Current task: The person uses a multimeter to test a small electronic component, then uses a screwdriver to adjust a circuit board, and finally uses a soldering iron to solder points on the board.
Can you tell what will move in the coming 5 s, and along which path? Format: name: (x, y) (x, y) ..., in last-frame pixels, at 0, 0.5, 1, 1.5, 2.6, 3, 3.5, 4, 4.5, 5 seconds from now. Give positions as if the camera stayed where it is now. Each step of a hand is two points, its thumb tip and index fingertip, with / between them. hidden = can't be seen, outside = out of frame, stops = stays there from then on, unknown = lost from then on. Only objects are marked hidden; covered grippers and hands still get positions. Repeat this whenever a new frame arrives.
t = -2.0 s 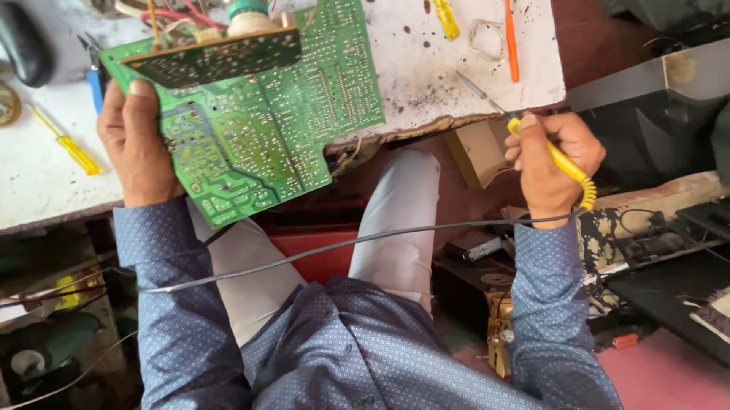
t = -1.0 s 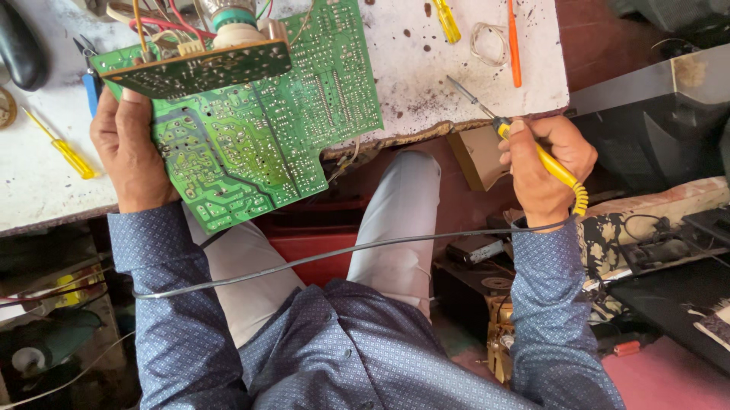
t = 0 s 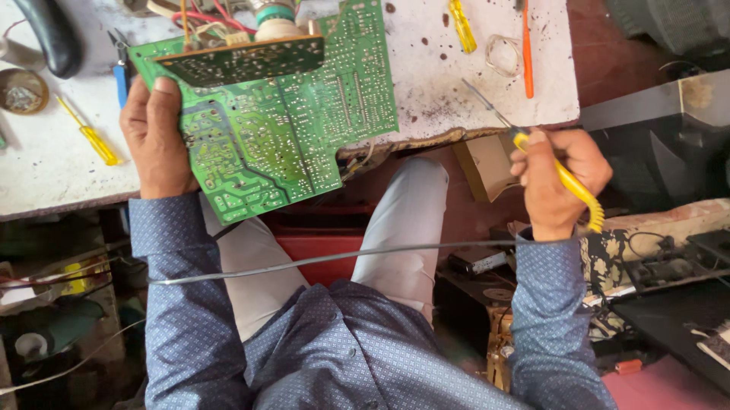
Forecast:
yellow soldering iron: (522, 140) (416, 141) (345, 113) (348, 112) (341, 104) (342, 107) (345, 109) (470, 133) (525, 142) (520, 136)
left hand: (164, 86)/(178, 72) (187, 81)/(187, 54) (191, 81)/(188, 51) (194, 80)/(190, 49) (192, 80)/(189, 50) (192, 79)/(190, 50) (193, 79)/(191, 50) (186, 79)/(191, 65) (151, 84)/(172, 81) (150, 89)/(172, 84)
right hand: (537, 134)/(534, 143) (436, 130)/(438, 149) (358, 96)/(363, 114) (361, 95)/(368, 114) (355, 90)/(362, 109) (357, 94)/(360, 109) (360, 97)/(364, 114) (499, 125)/(492, 136) (537, 138)/(534, 144) (531, 131)/(528, 141)

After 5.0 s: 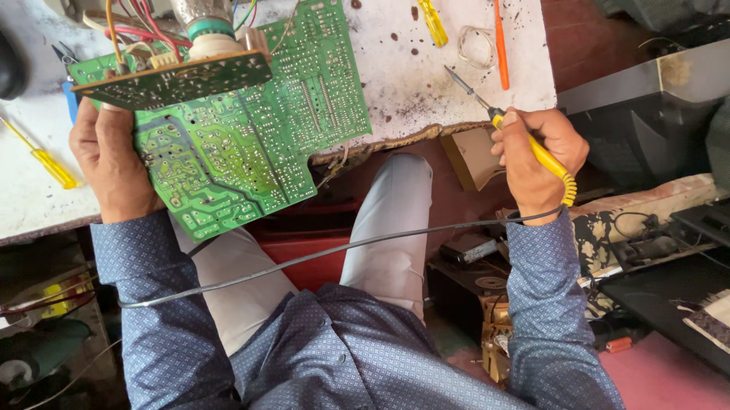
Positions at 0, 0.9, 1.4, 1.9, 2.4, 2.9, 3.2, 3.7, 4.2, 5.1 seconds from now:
yellow soldering iron: (500, 120) (490, 121) (492, 124) (487, 125) (486, 120) (476, 118) (478, 140) (317, 136) (313, 134) (310, 143)
left hand: (109, 99)/(135, 93) (112, 99)/(130, 88) (114, 103)/(132, 88) (118, 103)/(135, 87) (119, 104)/(134, 85) (125, 104)/(140, 86) (145, 103)/(149, 88) (146, 99)/(144, 68) stops
right hand: (510, 114)/(508, 124) (500, 114)/(499, 127) (502, 117)/(500, 131) (497, 117)/(497, 132) (496, 112)/(496, 127) (488, 111)/(489, 124) (491, 130)/(485, 138) (333, 123)/(335, 133) (325, 120)/(328, 132) (324, 132)/(326, 141)

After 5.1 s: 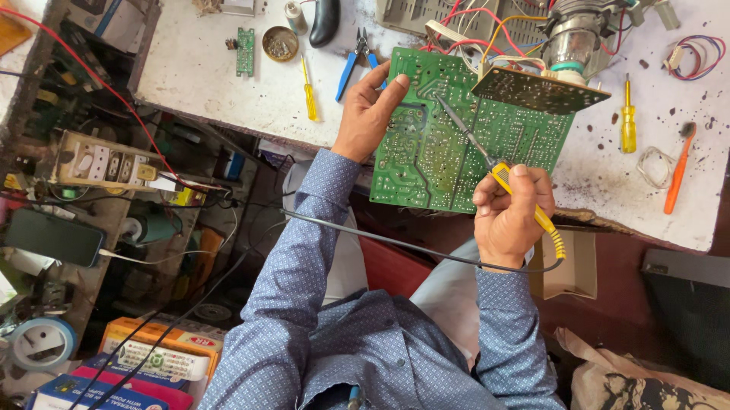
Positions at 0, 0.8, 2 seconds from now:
yellow soldering iron: (501, 173) (674, 278) (650, 262)
left hand: (403, 81)/(408, 59) (383, 79)/(395, 81) (381, 74)/(393, 73)
right hand: (522, 170)/(514, 178) (699, 281)/(689, 288) (665, 261)/(659, 266)

